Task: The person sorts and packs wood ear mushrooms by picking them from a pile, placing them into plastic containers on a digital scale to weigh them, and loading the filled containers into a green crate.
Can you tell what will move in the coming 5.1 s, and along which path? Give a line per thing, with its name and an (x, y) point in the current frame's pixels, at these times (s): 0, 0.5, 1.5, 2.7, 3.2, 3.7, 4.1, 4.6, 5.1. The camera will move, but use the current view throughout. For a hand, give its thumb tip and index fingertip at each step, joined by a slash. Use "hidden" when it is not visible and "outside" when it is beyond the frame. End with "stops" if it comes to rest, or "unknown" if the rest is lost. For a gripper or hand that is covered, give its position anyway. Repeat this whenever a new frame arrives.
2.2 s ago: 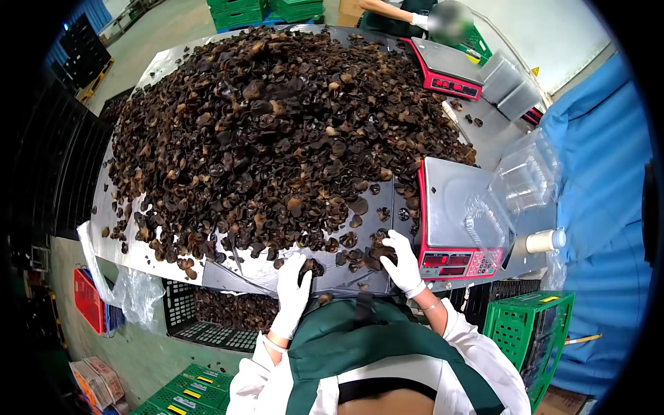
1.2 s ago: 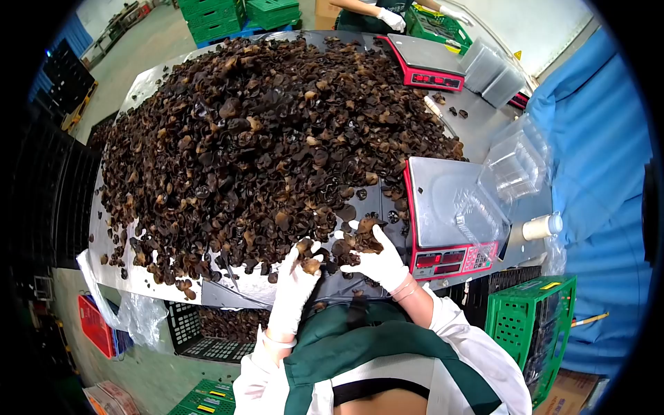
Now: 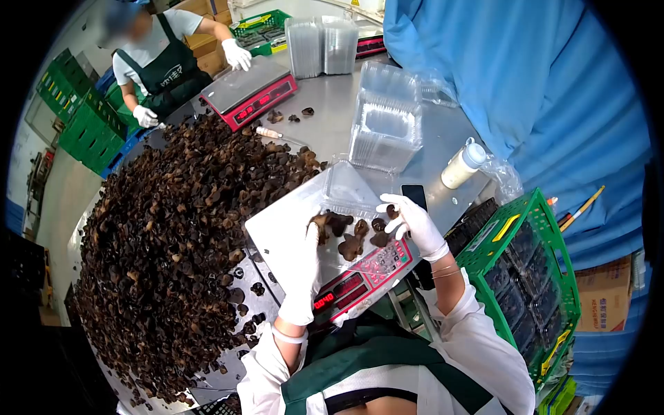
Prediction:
small handful of wood ear mushrooms: hidden hidden (250, 347) (251, 352) (312, 239) (297, 259) hidden hidden hidden
left hand: (301, 226)/(299, 213) (264, 263)/(267, 248) (241, 367)/(232, 365) (246, 353)/(239, 348) (196, 346)/(172, 343) (235, 364)/(223, 358) (241, 376)/(219, 371) (244, 378)/(221, 371) (244, 373)/(231, 366)
right hand: (400, 202)/(382, 199) (383, 217)/(378, 211) (283, 335)/(275, 330) (241, 342)/(234, 339) (311, 235)/(307, 216) (222, 339)/(196, 335) (242, 335)/(224, 337) (247, 359)/(229, 353) (247, 366)/(232, 360)

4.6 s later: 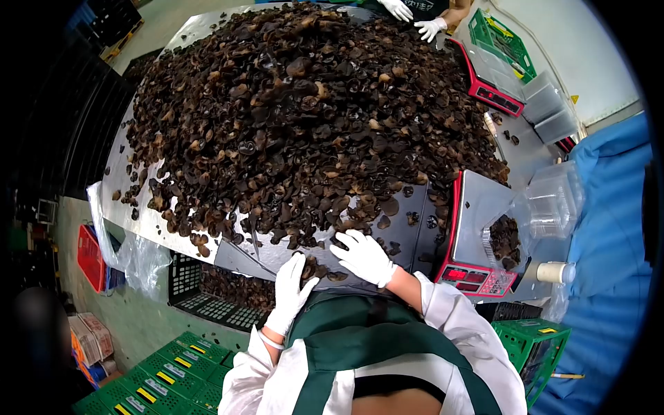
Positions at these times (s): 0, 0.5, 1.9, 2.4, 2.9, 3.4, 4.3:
clear plastic clamshell container: (505, 237) (505, 237) (505, 237) (505, 237) (502, 233) (492, 223) (492, 223)
handful of wood ear mushrooms: (324, 270) (324, 262) (419, 235) (529, 239) (524, 248) (524, 248) hidden
left hand: (318, 281)/(303, 256) (321, 275)/(318, 259) (393, 223)/(406, 205) (518, 221)/(519, 207) (506, 216)/(503, 208) (394, 238)/(393, 229) (362, 273)/(360, 267)
right hand: (342, 266)/(332, 246) (334, 272)/(327, 255) (448, 229)/(431, 214) (544, 244)/(537, 230) (552, 257)/(535, 240) (539, 274)/(544, 264) (385, 270)/(385, 248)

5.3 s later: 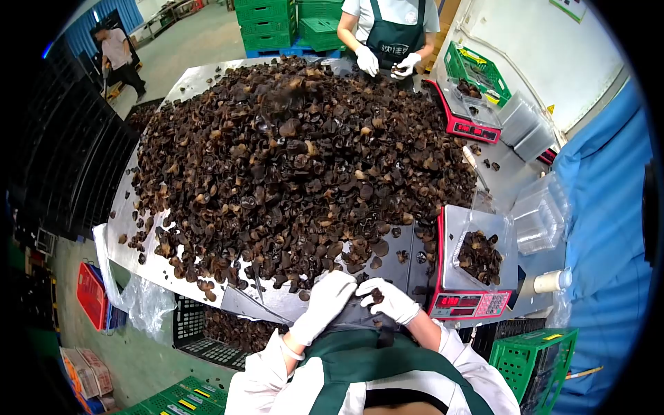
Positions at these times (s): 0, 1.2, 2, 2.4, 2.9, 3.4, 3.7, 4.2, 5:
few wood ear mushroom pieces: (376, 296) (374, 292) (369, 289) (372, 289) (389, 288) (413, 278) (492, 258) hidden hidden
left hand: (354, 285)/(353, 282) (368, 277)/(373, 270) (192, 304)/(188, 309) (242, 168)/(236, 164) (309, 175)/(308, 180) (382, 265)/(382, 259) (369, 260)/(365, 248) (411, 265)/(411, 257) (463, 258)/(461, 250)
right hand: (375, 284)/(361, 287) (377, 275)/(364, 265) (389, 264)/(354, 278) (378, 271)/(360, 278) (382, 281)/(373, 285) (416, 283)/(414, 271) (488, 267)/(496, 246) (530, 266)/(532, 259) (513, 268)/(517, 254)

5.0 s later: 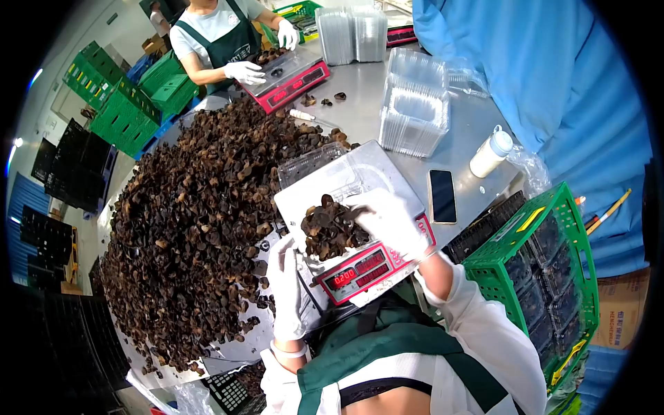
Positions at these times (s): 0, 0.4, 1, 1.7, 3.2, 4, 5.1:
clear plastic clamshell container: (328, 210) (329, 209) (329, 208) (337, 231) (569, 249) hidden hidden
clear plastic clamshell container: hidden hidden hidden hidden hidden (411, 115) (340, 205)
left hand: (292, 249)/(291, 240) (253, 267)/(250, 259) (307, 263)/(304, 247) (314, 275)/(308, 272) (415, 268)/(419, 254) (261, 347)/(255, 342) (261, 310)/(256, 304)
right hand: (360, 216)/(351, 199) (360, 171)/(363, 147) (357, 173)/(351, 158) (381, 241)/(380, 242) (569, 232)/(573, 229) (413, 120)/(420, 116) (278, 298)/(270, 292)

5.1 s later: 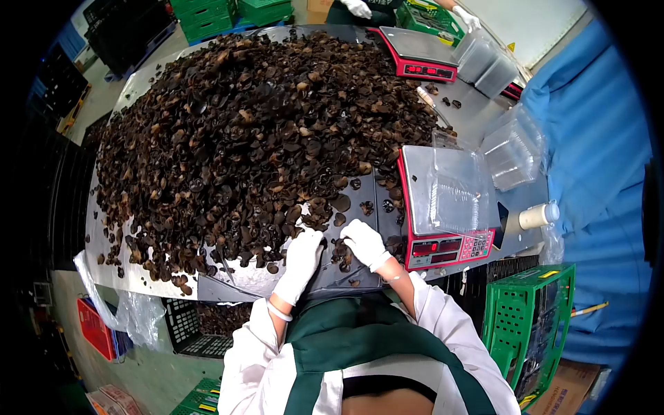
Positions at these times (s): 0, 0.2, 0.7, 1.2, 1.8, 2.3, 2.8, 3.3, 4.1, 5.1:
few wood ear mushroom pieces: (342, 247) (355, 239) (374, 231) (472, 205) (472, 205) (472, 205) (472, 205) (472, 205) hidden hidden
few wood ear mushroom pieces: hidden hidden hidden hidden (344, 240) (354, 250) (353, 242) (367, 243) (473, 209) hidden
left hand: (321, 247)/(321, 238) (317, 249)/(313, 240) (327, 247)/(323, 233) (334, 273)/(339, 262) (249, 294)/(244, 288) (329, 248)/(324, 241) (319, 257)/(318, 250) (304, 254)/(308, 245) (308, 263)/(302, 253) (357, 275)/(362, 264)
right hand: (345, 241)/(340, 231) (357, 230)/(352, 229) (377, 213)/(366, 216) (391, 197)/(393, 177) (351, 238)/(345, 226) (337, 217)/(328, 200) (350, 253)/(347, 227) (365, 236)/(354, 230) (478, 197)/(480, 186) (466, 198)/(467, 188)

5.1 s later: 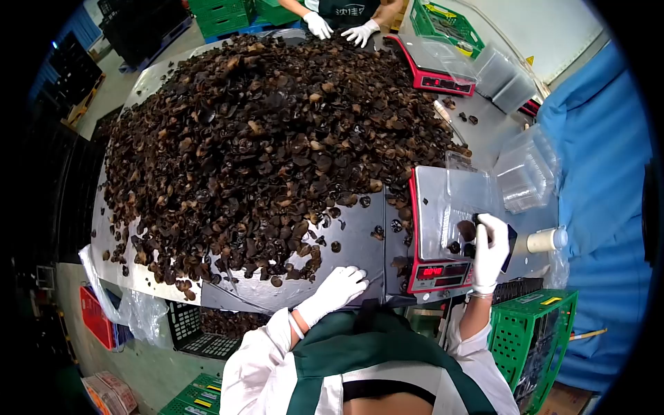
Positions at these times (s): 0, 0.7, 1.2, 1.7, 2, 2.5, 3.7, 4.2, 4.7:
large handful of wood ear mushrooms: hidden hidden (210, 112) (230, 114) (255, 123) (330, 182) (331, 269) (345, 275) (326, 272)
left hand: (360, 294)/(365, 283) (209, 213)/(193, 192) (186, 123)/(169, 121) (221, 119)/(204, 107) (249, 128)/(230, 114) (327, 197)/(315, 172) (312, 298)/(309, 286) (325, 278)/(324, 266) (296, 271)/(298, 261)
right hand: (476, 228)/(478, 218) (305, 132)/(313, 92) (213, 98)/(213, 51) (244, 129)/(227, 93) (270, 142)/(259, 104) (339, 198)/(346, 175) (363, 298)/(355, 288) (367, 278)/(367, 261) (346, 280)/(350, 262)

